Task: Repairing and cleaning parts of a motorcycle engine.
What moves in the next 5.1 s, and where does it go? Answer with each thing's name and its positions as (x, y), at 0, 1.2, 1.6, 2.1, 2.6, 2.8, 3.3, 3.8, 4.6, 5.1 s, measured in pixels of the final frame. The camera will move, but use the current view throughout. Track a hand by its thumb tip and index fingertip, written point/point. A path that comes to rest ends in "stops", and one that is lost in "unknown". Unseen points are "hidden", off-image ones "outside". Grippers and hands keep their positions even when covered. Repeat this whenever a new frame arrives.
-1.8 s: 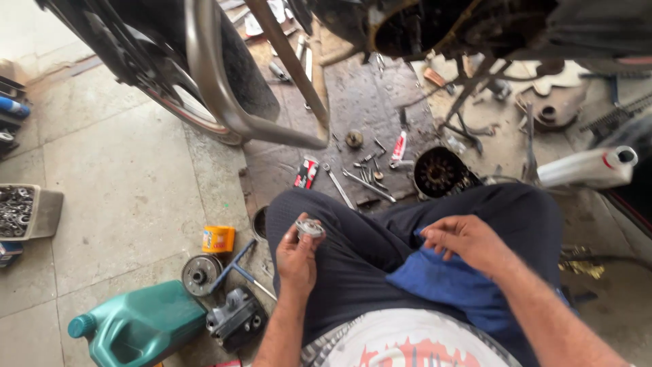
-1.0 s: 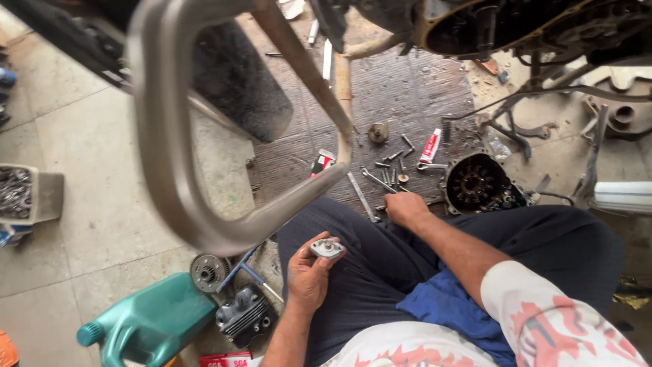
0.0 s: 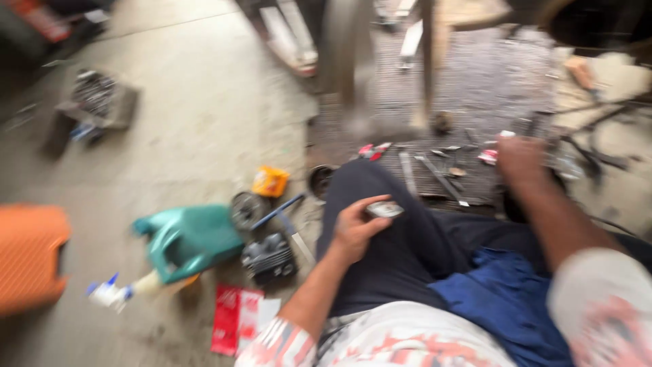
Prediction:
small silver flanged engine part: (384, 210) (410, 242) (406, 245) (420, 270) (418, 246) (407, 239) (420, 264) (413, 243) (413, 241) (416, 247)
silver socket wrench: hidden (437, 262) (432, 266) (447, 259) (375, 306) (446, 316) (426, 233) (488, 269) (463, 277) (426, 251)
red and white sealant tube: (491, 155) (477, 142) stops
left hand: (387, 221)/(386, 197) (428, 253)/(417, 228) (423, 249)/(420, 236) (426, 291)/(435, 282) (432, 263)/(434, 249) (425, 253)/(426, 238) (436, 284)/(437, 269) (435, 261)/(436, 245) (436, 252)/(430, 236) (436, 254)/(432, 239)
right hand: (497, 153)/(502, 147) (465, 310)/(454, 270) (465, 310)/(447, 269) (479, 245)/(467, 239) (381, 294)/(385, 280) (428, 315)/(429, 312) (411, 182)/(416, 179) (470, 247)/(460, 236) (439, 273)/(448, 266) (428, 253)/(427, 242)

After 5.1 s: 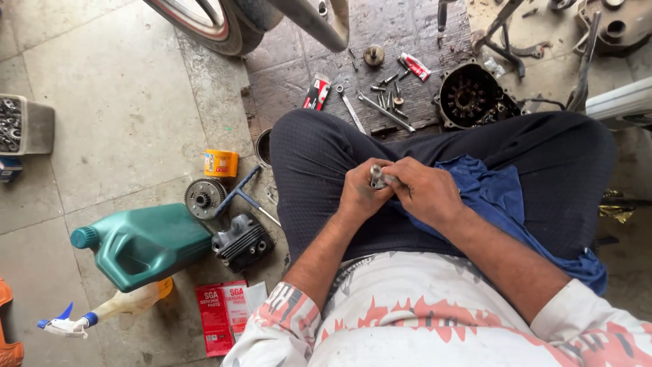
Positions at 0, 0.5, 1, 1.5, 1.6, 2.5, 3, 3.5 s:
small silver flanged engine part: (379, 180) (380, 181) (376, 187) (366, 176) (366, 175) (368, 179) (368, 169) (435, 159)
silver socket wrench: (385, 177) (422, 135) outside (615, 163) (609, 157) (611, 178) (619, 163) hidden
left hand: (399, 181)/(392, 168) (404, 185)/(394, 170) (402, 196)/(392, 176) (387, 183)/(381, 164) (386, 182)/(380, 164) (393, 187)/(382, 169) (391, 177)/(380, 156) (447, 176)/(439, 142)
right hand: (389, 181)/(386, 171) (413, 163)/(409, 154) (635, 160)/(643, 158) (591, 165)/(591, 165) (582, 159)/(583, 166) (595, 173)/(591, 170) (633, 168)/(630, 164) unknown

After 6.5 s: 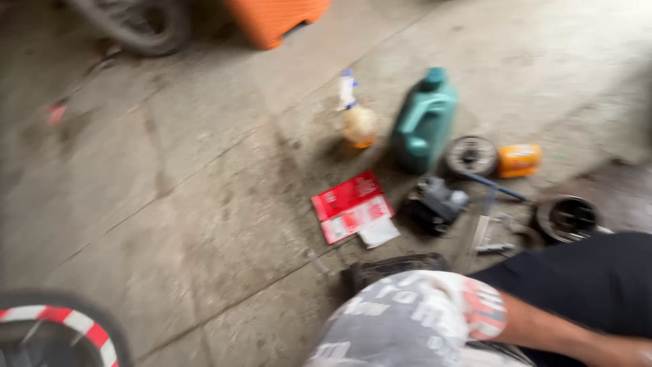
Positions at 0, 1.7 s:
right hand: (596, 352)/(598, 331) outside

